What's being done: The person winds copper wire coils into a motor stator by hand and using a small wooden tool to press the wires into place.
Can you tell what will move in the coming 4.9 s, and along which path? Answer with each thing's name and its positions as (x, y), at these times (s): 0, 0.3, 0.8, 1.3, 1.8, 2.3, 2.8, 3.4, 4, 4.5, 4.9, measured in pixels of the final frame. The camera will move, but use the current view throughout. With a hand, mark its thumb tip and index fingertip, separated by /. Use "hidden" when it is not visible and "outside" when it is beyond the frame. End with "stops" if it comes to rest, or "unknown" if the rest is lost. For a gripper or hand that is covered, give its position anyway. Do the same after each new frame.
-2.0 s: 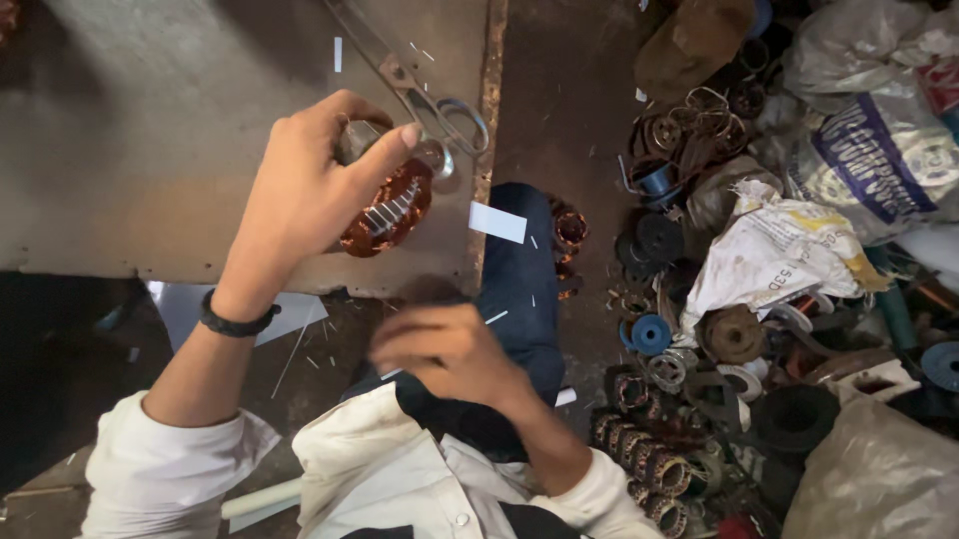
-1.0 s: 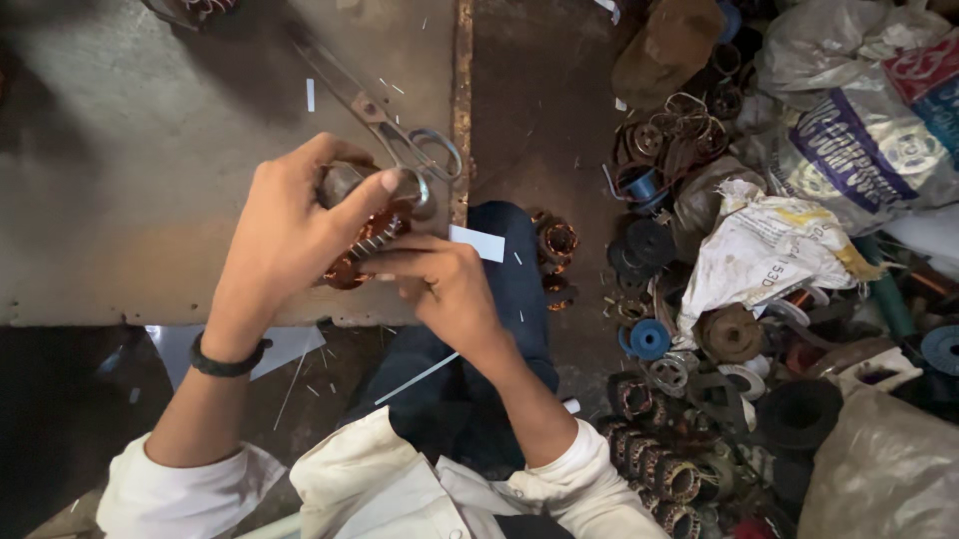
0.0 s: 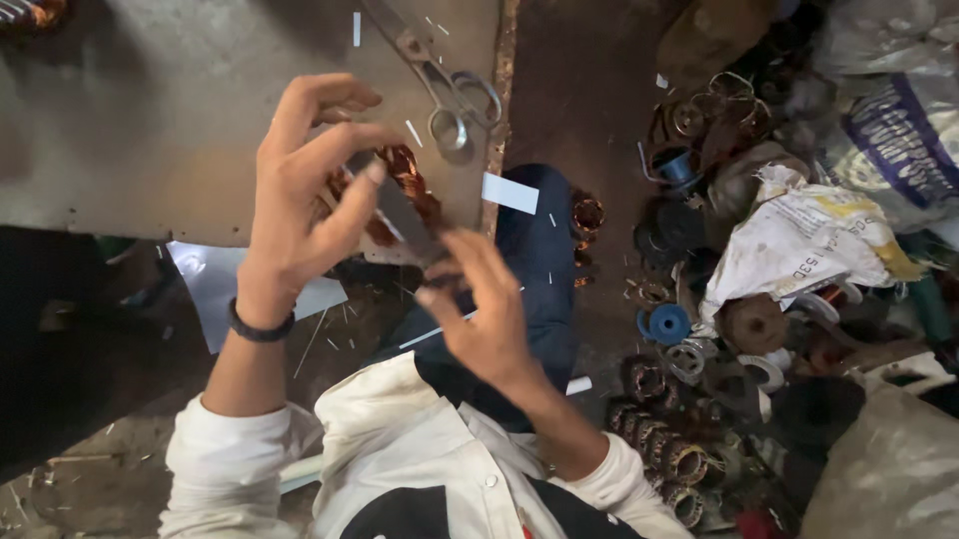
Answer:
motor stator with copper windings: (390, 202) (374, 180) (372, 190) (380, 192) (390, 184) (386, 173) (398, 173) (400, 166) (408, 163) (420, 162) (408, 163)
left hand: (384, 169)/(393, 127) (362, 133)/(374, 104) (350, 127)/(370, 107) (372, 142)/(385, 123) (388, 133)/(405, 119) (361, 106)/(378, 99) (386, 123)/(402, 118) (380, 105)/(392, 107) (387, 102)/(400, 103) (420, 119)/(429, 112) (399, 103)/(411, 98)
right hand: (420, 297)/(433, 248) (412, 354)/(399, 329) (399, 253)/(389, 221) (419, 235)/(383, 226) (389, 241)/(380, 217) (400, 238)/(387, 210) (408, 236)/(392, 216) (411, 237)/(403, 211) (419, 219)/(400, 202) (447, 230)/(407, 205) (415, 235)/(400, 210)

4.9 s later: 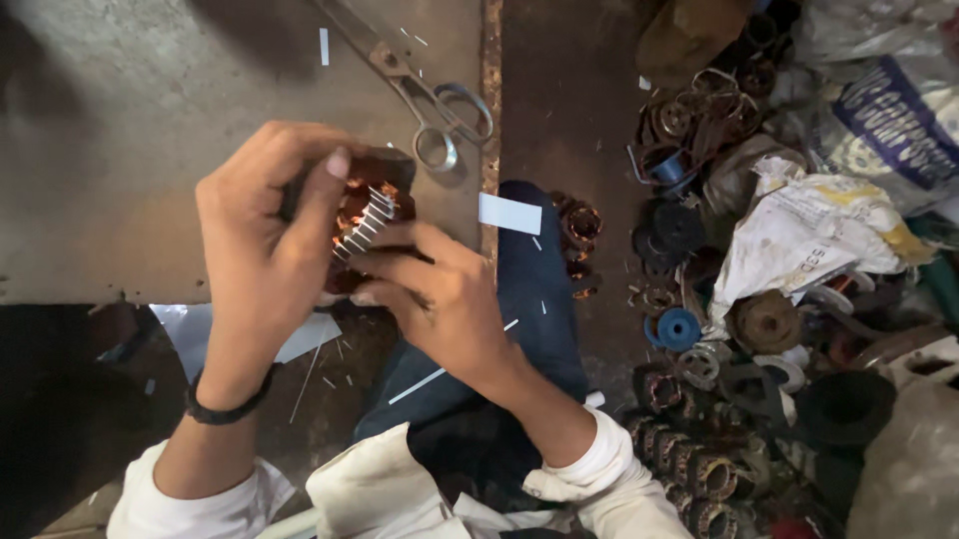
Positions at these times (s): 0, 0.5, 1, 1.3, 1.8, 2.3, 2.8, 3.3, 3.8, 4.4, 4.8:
motor stator with copper windings: (360, 214) (348, 211) (361, 219) (373, 213) (364, 207) (331, 207) (327, 208) (338, 208) (356, 203) (355, 208) (348, 211)
left hand: (339, 157)/(352, 150) (318, 147)/(332, 149) (342, 155)/(348, 149) (355, 161)/(359, 149) (362, 149)/(362, 139) (316, 140)/(326, 142) (304, 143)/(314, 144) (313, 153)/(323, 151) (338, 161)/(344, 153) (332, 161)/(338, 157) (335, 167)/(335, 168)
right hand: (379, 283)/(358, 261) (388, 277)/(356, 258) (463, 243)/(461, 202) (464, 182)/(445, 116) (420, 251)/(417, 231) (387, 282)/(382, 234) (382, 280)/(389, 231) (392, 263)/(359, 242) (380, 259)/(352, 246) (373, 259)/(348, 245) (410, 181)/(409, 140)

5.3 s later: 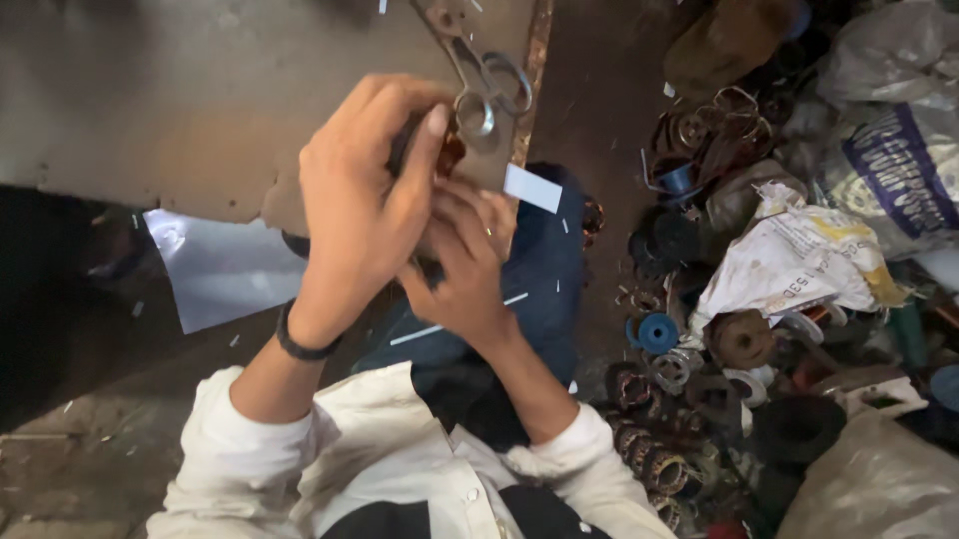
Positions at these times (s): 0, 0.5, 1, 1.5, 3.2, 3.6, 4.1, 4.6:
motor stator with copper windings: (427, 162) (453, 189) (427, 171) (424, 170) (383, 165) stops
wooden stick: hidden hidden hidden hidden hidden (32, 164) (437, 323) (623, 326)
left hand: (437, 118)/(441, 106) (431, 267)/(388, 196) (457, 271)/(415, 186) (466, 274)/(397, 223) outside (64, 239)/(44, 222) (427, 389)/(417, 350) (406, 290)/(403, 248)
right hand: (399, 251)/(421, 206) (446, 254)/(447, 195) (448, 264)/(449, 171) (432, 264)/(463, 212) (515, 165)/(517, 154) (518, 173)/(518, 162) (429, 378)/(424, 296) (553, 367)/(557, 328)

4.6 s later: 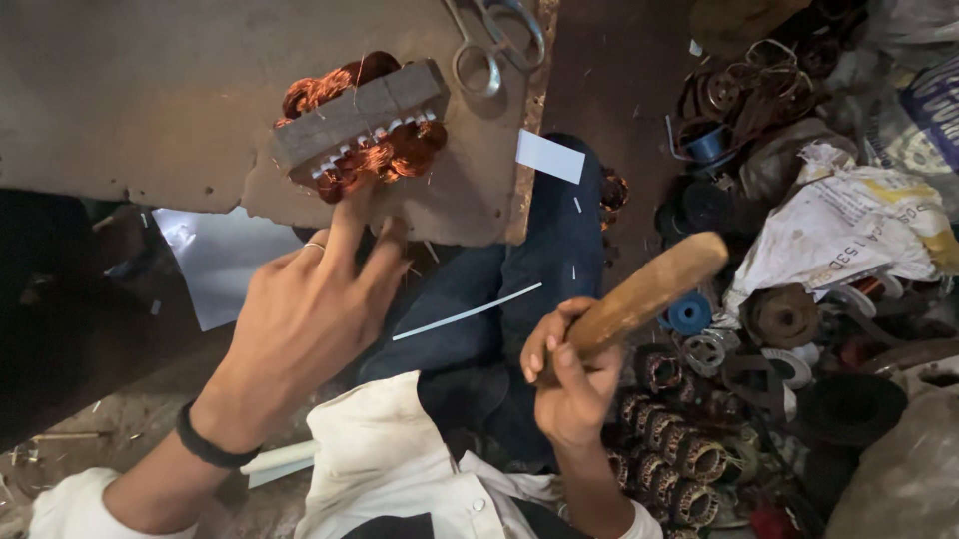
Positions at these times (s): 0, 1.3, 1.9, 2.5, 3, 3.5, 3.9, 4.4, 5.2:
motor stator with copper windings: (360, 126) (350, 145) (346, 123) (354, 122) (343, 123) (345, 126) (367, 114) (356, 129) (365, 116)
wooden stick: (637, 302) (487, 271) (659, 351) (444, 250) (588, 285) (453, 261) (477, 267) (553, 310) (452, 253)
left hand: (399, 269)/(394, 223) (411, 145)/(293, 9) (414, 93)/(272, 14) (420, 84)/outside (419, 95)/outside (423, 89)/(269, 5) (415, 165)/(305, 33) (399, 105)/(323, 30) (427, 74)/(329, 4)
right hand: (560, 347)/(564, 306) (489, 343)/(506, 276) (526, 389)/(530, 346) (473, 341)/(483, 306) (486, 356)/(511, 309) (448, 343)/(457, 294) (483, 338)/(493, 278) (481, 356)/(489, 343) (453, 333)/(468, 282)

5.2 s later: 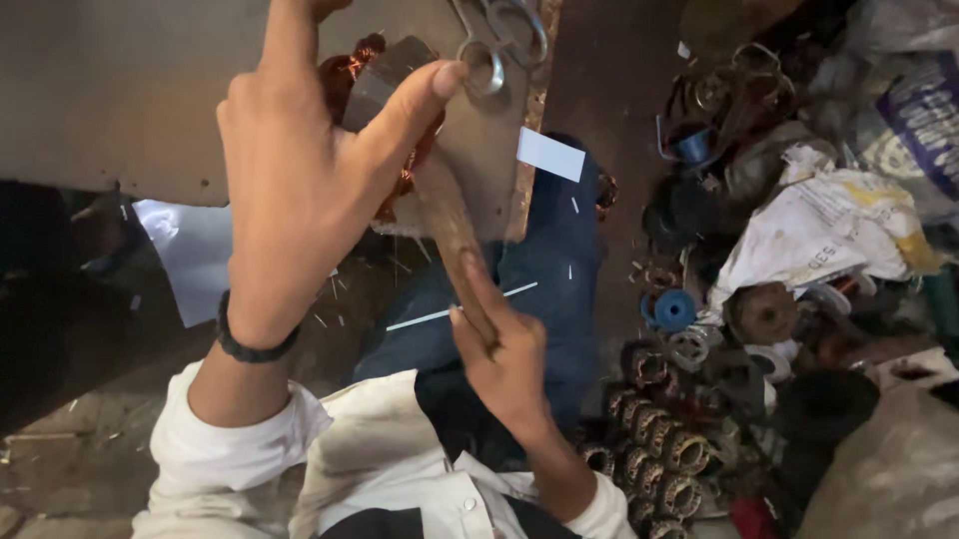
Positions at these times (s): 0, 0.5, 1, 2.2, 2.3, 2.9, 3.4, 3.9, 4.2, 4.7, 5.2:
motor stator with copper windings: (387, 112) (376, 151) (374, 100) (355, 101) (363, 113) (360, 107) (371, 64) (381, 106) (389, 105) stops
wooden stick: (456, 252) (489, 258) (494, 243) (607, 251) (760, 470) (468, 242) (479, 249) (453, 263) (611, 341) (471, 243) (503, 261)
left hand: (448, 73)/(353, 5) (432, 65)/(329, 10) (368, 203)/(281, 23) (393, 60)/(325, 6) (394, 59)/(328, 5) (390, 29)/outside (392, 21)/outside (420, 47)/outside (440, 46)/(348, 5) (438, 38)/outside (403, 166)/outside
right hand: (456, 330)/(472, 279) (488, 329)/(506, 271) (484, 315)/(506, 255) (517, 363)/(545, 318) (525, 391)/(538, 349) (454, 331)/(469, 267) (477, 334)/(500, 265) (494, 352)/(506, 336) (483, 357)/(493, 306) (455, 315)/(485, 245) (491, 338)/(515, 276)

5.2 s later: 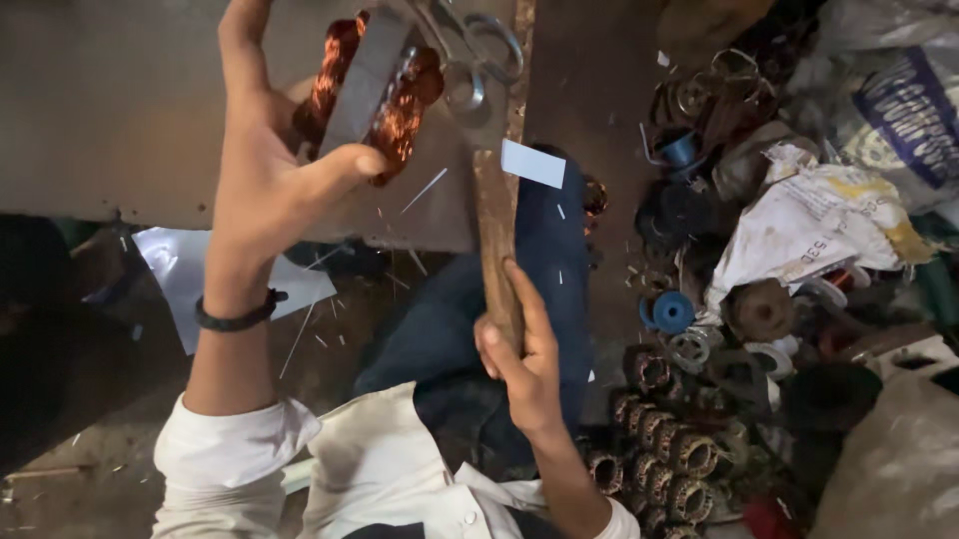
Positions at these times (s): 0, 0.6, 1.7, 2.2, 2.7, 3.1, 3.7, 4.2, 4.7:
motor stator with copper windings: (369, 93) (355, 117) (385, 97) (344, 131) (340, 114) (352, 122) (364, 103) (331, 133) (357, 138)
wooden stick: (498, 252) (800, 455) (526, 243) (506, 260) (453, 277) (466, 266) (425, 254) (617, 437) (373, 382)
left hand: (387, 157)/outside (387, 81)/outside (420, 78)/outside (383, 112)/(308, 5) (381, 79)/outside (388, 82)/outside (408, 81)/outside (356, 109)/(271, 0) (405, 103)/(336, 6)
right hand: (490, 329)/(511, 267) (541, 372)/(575, 313) (505, 311)/(532, 259) (525, 344)/(539, 286) (476, 359)/(486, 302) (490, 345)/(507, 291) (453, 348)/(458, 289) (480, 367)/(489, 352) (442, 338)/(420, 307)

